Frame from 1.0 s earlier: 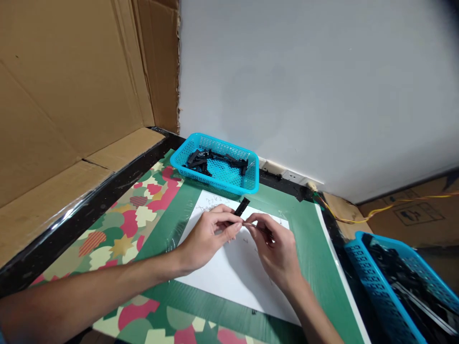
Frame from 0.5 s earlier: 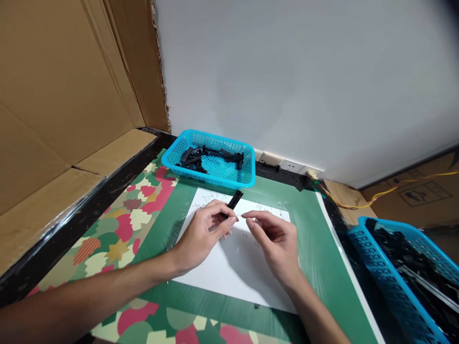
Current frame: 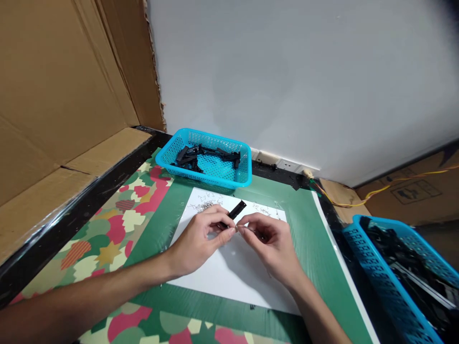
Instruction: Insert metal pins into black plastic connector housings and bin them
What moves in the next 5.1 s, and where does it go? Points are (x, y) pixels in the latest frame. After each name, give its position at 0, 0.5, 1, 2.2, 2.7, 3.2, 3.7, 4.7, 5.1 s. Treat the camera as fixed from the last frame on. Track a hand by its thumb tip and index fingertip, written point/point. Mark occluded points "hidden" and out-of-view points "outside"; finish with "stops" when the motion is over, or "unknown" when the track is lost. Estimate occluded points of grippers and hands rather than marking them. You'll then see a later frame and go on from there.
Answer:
black plastic connector housing: (235, 211) (235, 228) (236, 225) (236, 225) (238, 229) (238, 229) (238, 228) (419, 241) hidden
thin metal rod: (243, 226) (256, 220) (246, 220) (245, 221) (253, 212) (246, 217) (245, 218) hidden hidden
left hand: (238, 229)/(239, 234) (244, 235)/(233, 224) (243, 236)/(232, 234) (243, 238)/(233, 236) (241, 242)/(235, 242) (239, 242)/(235, 242) (236, 240)/(233, 240) (237, 215)/(230, 206) (218, 170)/(214, 173)
right hand: (240, 227)/(238, 231) (251, 220)/(250, 223) (245, 221)/(240, 223) (249, 224)/(238, 222) (258, 207)/(255, 209) (251, 207)/(251, 212) (248, 210)/(251, 217) (436, 253)/(428, 248) outside

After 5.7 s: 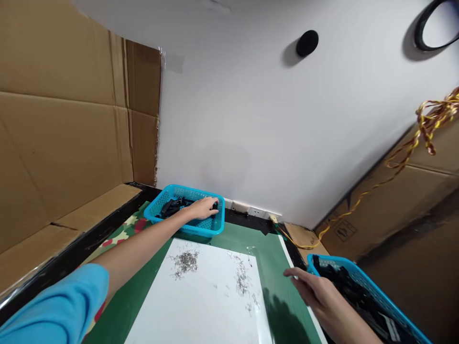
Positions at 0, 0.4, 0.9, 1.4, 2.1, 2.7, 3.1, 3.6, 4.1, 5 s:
black plastic connector housing: (214, 205) (209, 192) (201, 245) (206, 256) (207, 264) (209, 271) (207, 265) (203, 273) (207, 267) (209, 257)
left hand: (221, 207)/(221, 202) (215, 192)/(215, 188) (199, 249)/(197, 248) (204, 264)/(204, 266) (205, 269)/(208, 257) (207, 276)/(212, 268) (207, 271)/(213, 267) (208, 275)/(210, 281) (206, 272)/(208, 282) (202, 271)/(207, 249)
right hand: (292, 275)/(282, 274) (234, 277)/(227, 277) (221, 283)/(217, 287) (223, 277)/(221, 279) (224, 281)/(220, 288) (220, 282)/(216, 289) (224, 269)/(223, 277) (211, 263)/(212, 270) (212, 269)/(213, 276) (218, 274)/(214, 275)

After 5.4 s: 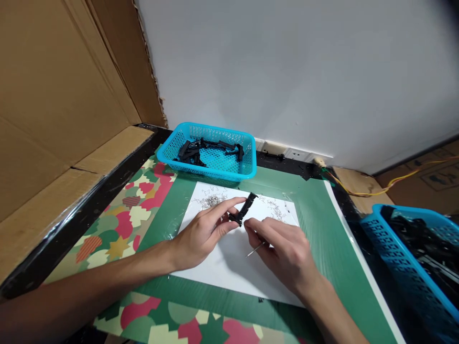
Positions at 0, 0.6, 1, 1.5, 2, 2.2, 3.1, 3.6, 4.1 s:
black plastic connector housing: (244, 210) (244, 211) (244, 211) (246, 212) (244, 213) (245, 211) (242, 224) (242, 225) (237, 228)
thin metal rod: (255, 249) (256, 253) (254, 254) (253, 254) (252, 255) (254, 250) (255, 239) hidden hidden
left hand: (234, 222)/(245, 200) (235, 224)/(245, 200) (236, 223)/(246, 201) (237, 224)/(246, 201) (235, 224)/(246, 202) (238, 221)/(244, 199) (236, 227)/(235, 225) (232, 229)/(234, 227) (233, 229)/(231, 236)
right hand: (256, 228)/(248, 235) (253, 228)/(246, 235) (255, 228)/(247, 234) (259, 230)/(248, 238) (258, 232)/(242, 227) (259, 230)/(244, 223) (257, 227)/(248, 226) (268, 215)/(260, 212) (244, 216)/(246, 222)

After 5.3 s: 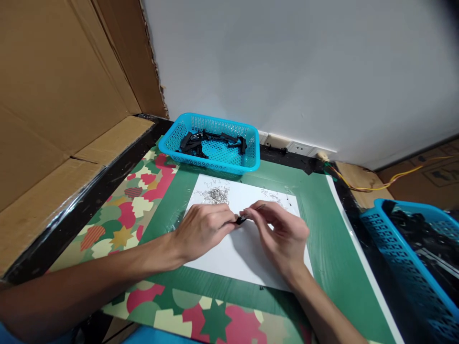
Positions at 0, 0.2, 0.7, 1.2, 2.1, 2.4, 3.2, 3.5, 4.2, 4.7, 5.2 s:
black plastic connector housing: (240, 220) (244, 216) (241, 215) (226, 183) (194, 165) (203, 168) (218, 179) (237, 199) (233, 201) (228, 192) (245, 219)
thin metal rod: hidden (283, 202) (275, 213) (245, 203) (233, 198) (234, 199) (240, 202) hidden hidden hidden (262, 207)
left hand: (236, 222)/(235, 226) (238, 223)/(238, 221) (237, 221)/(244, 214) (218, 181)/(224, 179) (210, 175)/(214, 170) (217, 184)/(223, 181) (225, 196)/(232, 201) (241, 205)/(240, 222) (242, 210)/(234, 217) (237, 203)/(233, 211) (249, 230)/(248, 242)
right hand: (254, 208)/(253, 214) (289, 193)/(288, 191) (272, 213)/(269, 219) (248, 204)/(240, 204) (230, 197)/(229, 203) (232, 199)/(229, 202) (237, 203)/(239, 208) (243, 210)/(243, 215) (244, 210)/(237, 212) (241, 205)/(237, 209) (259, 209)/(258, 214)

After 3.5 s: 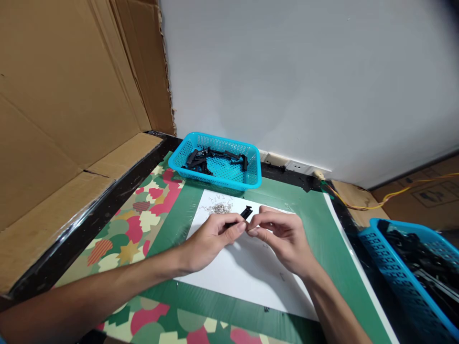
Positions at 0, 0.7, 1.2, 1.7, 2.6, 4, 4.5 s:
black plastic connector housing: (242, 216) (238, 218) (233, 209) (249, 236) (252, 237) stops
thin metal rod: hidden hidden hidden (265, 225) (258, 234) (259, 231) (258, 237)
left hand: (247, 222)/(245, 238) (247, 227)/(239, 234) (242, 220)/(238, 228) (254, 247)/(253, 259) (249, 252)/(248, 265) (249, 250)/(247, 265) (250, 248)/(246, 264)
right hand: (249, 227)/(248, 232) (249, 227)/(243, 229) (246, 222)/(242, 225) (262, 226)/(261, 231) (262, 236)/(259, 240) (263, 234)/(257, 240) (265, 237)/(262, 248)

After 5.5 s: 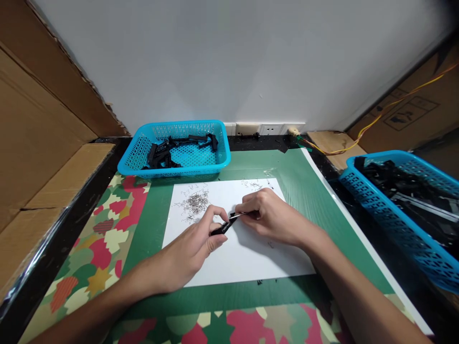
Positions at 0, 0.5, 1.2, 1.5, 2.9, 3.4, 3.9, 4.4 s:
black plastic connector housing: (225, 226) (224, 222) (224, 221) (224, 223) (221, 240) (222, 239) (220, 235) (222, 220)
thin metal rod: (236, 216) (237, 207) (243, 197) hidden hidden hidden hidden hidden
left hand: (225, 234)/(228, 225) (227, 233)/(231, 214) (228, 234)/(228, 211) (229, 236)/(235, 220) (222, 257)/(237, 244) (222, 256)/(237, 244) (221, 251)/(235, 240) (220, 240)/(232, 237)
right hand: (245, 215)/(251, 229) (242, 209)/(242, 218) (243, 197)/(238, 203) (233, 187)/(225, 183) (231, 181)/(224, 181) (233, 174)/(231, 174) (230, 176)/(233, 177) (233, 174)/(233, 178)

